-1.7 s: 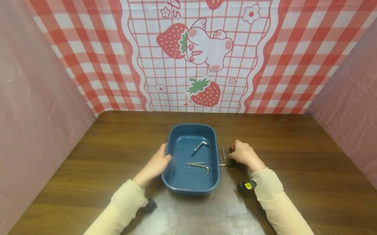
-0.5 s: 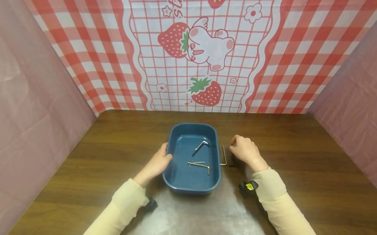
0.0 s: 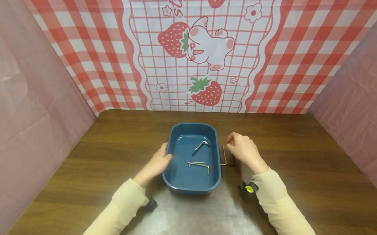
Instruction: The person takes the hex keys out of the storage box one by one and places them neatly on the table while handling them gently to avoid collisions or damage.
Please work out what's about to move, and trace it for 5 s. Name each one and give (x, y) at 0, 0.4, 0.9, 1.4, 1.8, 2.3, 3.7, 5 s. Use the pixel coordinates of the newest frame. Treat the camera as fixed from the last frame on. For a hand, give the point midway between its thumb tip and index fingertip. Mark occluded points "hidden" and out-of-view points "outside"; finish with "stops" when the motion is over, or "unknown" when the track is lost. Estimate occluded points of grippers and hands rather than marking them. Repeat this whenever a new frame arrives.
right hand: (232, 143) (230, 142) (226, 141) (219, 143) (214, 146) (208, 152) (204, 167) (206, 168)

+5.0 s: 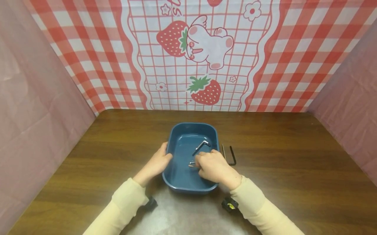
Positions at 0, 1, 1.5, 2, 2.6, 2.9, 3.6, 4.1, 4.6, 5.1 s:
brass-colored hex key: (194, 166) (196, 159) (199, 153) (203, 150) (206, 145) (210, 142) (219, 141) (224, 139) (227, 138) (230, 139)
right hand: (205, 167) (203, 162) (205, 156) (207, 152) (211, 146) (213, 144) (222, 139) (228, 137) (231, 136) (234, 136)

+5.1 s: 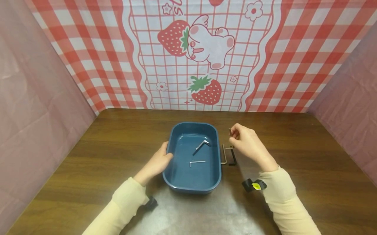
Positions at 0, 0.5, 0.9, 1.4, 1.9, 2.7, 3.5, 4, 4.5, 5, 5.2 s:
brass-colored hex key: (232, 138) (234, 140) (238, 143) (241, 147) (244, 151) (243, 153) (243, 154) stops
right hand: (235, 136) (237, 136) (240, 138) (242, 142) (243, 145) (244, 149) (244, 149) (243, 150) (243, 149) (243, 149) (243, 146)

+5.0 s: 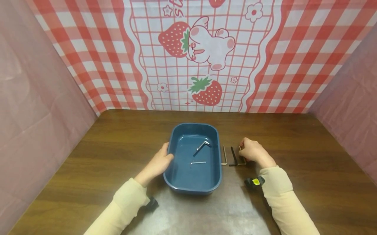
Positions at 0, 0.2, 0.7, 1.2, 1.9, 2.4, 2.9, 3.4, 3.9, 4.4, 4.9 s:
right hand: (244, 150) (243, 146) (236, 136) (221, 139) (207, 150) (203, 156) (205, 161) (208, 166) (209, 167) (210, 166) (207, 159)

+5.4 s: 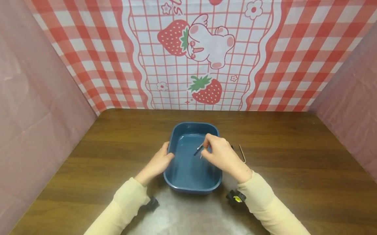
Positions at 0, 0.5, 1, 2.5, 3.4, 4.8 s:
small thin silver hex key: (203, 154) (213, 151) (224, 146) (244, 146) (251, 153) (251, 156)
right hand: (208, 149) (215, 141) (225, 135) (246, 135) (252, 142) (252, 149)

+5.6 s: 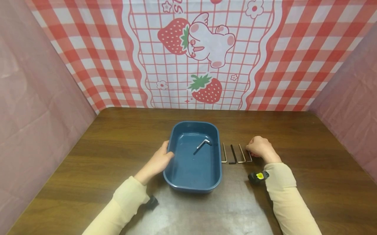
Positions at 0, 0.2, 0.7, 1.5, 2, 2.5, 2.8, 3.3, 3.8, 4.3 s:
right hand: (252, 149) (252, 149) (251, 148) (242, 138) (232, 135) (222, 136) (218, 137) (212, 139) (208, 138) (208, 140)

